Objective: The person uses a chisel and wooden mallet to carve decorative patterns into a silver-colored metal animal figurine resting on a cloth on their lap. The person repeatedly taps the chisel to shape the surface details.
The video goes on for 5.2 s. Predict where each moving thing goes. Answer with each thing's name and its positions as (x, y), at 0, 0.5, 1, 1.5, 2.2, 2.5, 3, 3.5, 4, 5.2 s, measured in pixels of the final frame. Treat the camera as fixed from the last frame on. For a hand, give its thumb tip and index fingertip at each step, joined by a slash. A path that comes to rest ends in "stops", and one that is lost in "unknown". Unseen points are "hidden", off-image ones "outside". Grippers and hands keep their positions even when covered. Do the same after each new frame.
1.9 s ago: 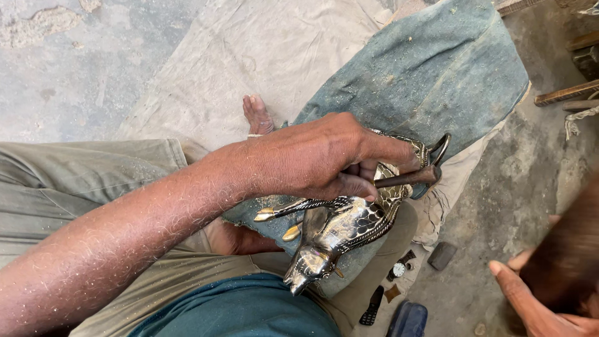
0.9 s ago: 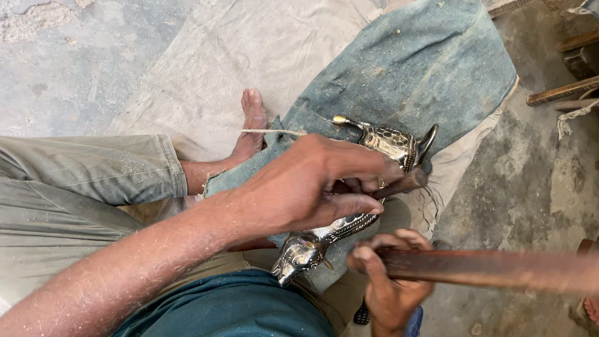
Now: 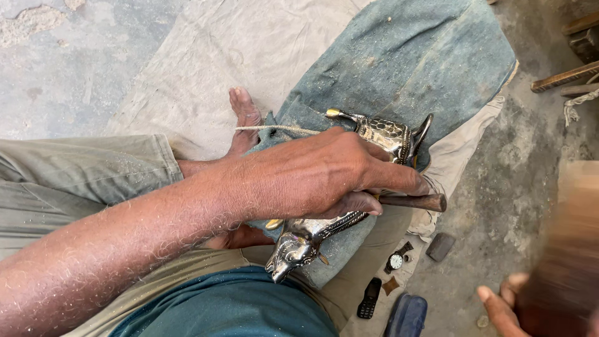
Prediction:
metal chisel: (410, 201) (405, 205) (407, 206) (406, 207) (408, 207) (411, 204) (411, 204) (415, 199) (422, 183) (427, 194)
wooden mallet stick: (566, 253) (494, 259) (549, 279) (491, 255) (550, 270) (552, 269) (534, 261) (550, 319) (489, 286) (553, 244)
left hand: (380, 220)/(430, 186) (382, 218)/(433, 191) (374, 224)/(434, 196) (373, 221)/(429, 194) (376, 222)/(435, 193) (379, 220)/(436, 192) (381, 219)/(439, 189) (388, 216)/(431, 186) (397, 210)/(424, 172) (395, 212)/(437, 179)
right hand: (488, 293)/(512, 305) (478, 302)/(490, 304) (469, 306)/(487, 281) (465, 295)/(487, 286) (468, 301)/(489, 280) (474, 306)/(491, 296) (482, 307)/(501, 311) (488, 289)/(507, 292) (397, 259)/(415, 246) (483, 277)/(501, 248)

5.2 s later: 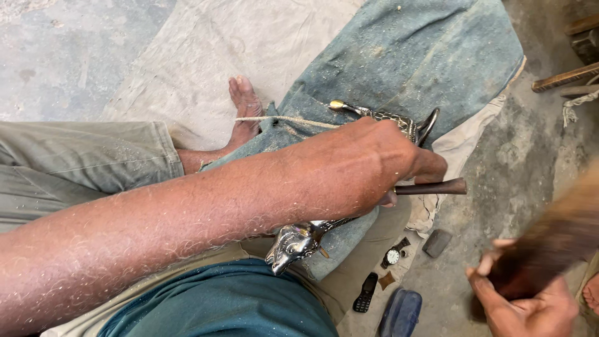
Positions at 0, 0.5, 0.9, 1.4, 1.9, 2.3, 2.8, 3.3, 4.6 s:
metal chisel: (427, 188) (417, 202) (422, 205) (408, 216) (394, 213) (351, 138) (428, 201) (431, 209) (277, 131)
wooden mallet stick: (548, 242) (499, 242) (525, 239) (504, 253) (546, 267) (472, 290) (516, 312) (518, 329) (375, 243)
left hand: (394, 205)/(437, 174) (387, 223)/(430, 191) (385, 226)/(430, 193) (375, 233)/(418, 205) (375, 220)/(400, 202) (344, 167)/(364, 125) (392, 216)/(453, 185) (394, 220)/(459, 201) (273, 142)/(265, 138)
right hand: (477, 273)/(496, 245) (479, 279)/(497, 267) (478, 275)/(502, 266) (498, 294)/(508, 267) (478, 292)/(490, 278) (378, 244)/(406, 248) (448, 289)/(464, 287) (477, 293)/(481, 302) (355, 239)/(361, 238)

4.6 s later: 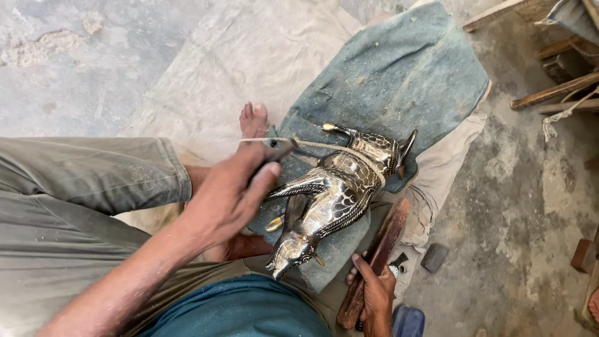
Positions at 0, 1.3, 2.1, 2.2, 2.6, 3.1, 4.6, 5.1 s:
metal chisel: (278, 153) (269, 187) (309, 196) (302, 202) (126, 166) (333, 167) (358, 168) (360, 167)
wooden mallet stick: (376, 260) (359, 255) (362, 260) (360, 263) (362, 258) (432, 225) (418, 190) (423, 183)
engraved metal animal figurine: (342, 192) (324, 191) (326, 196) (326, 198) (321, 204) (321, 204) (321, 220) (321, 219)
left hand: (275, 162)/(267, 159) (273, 204)/(277, 197) (298, 213)/(288, 205) (279, 217)/(277, 203) (121, 190)/(122, 162) (329, 198)/(342, 157) (346, 200)/(356, 166) (345, 199)/(358, 168)
right hand: (356, 258)/(361, 256) (340, 250)/(345, 248) (342, 257)/(348, 254) (341, 259)/(347, 256) (342, 259)/(347, 255) (394, 267)/(411, 239) (435, 239)/(433, 212) (436, 236)/(440, 210)

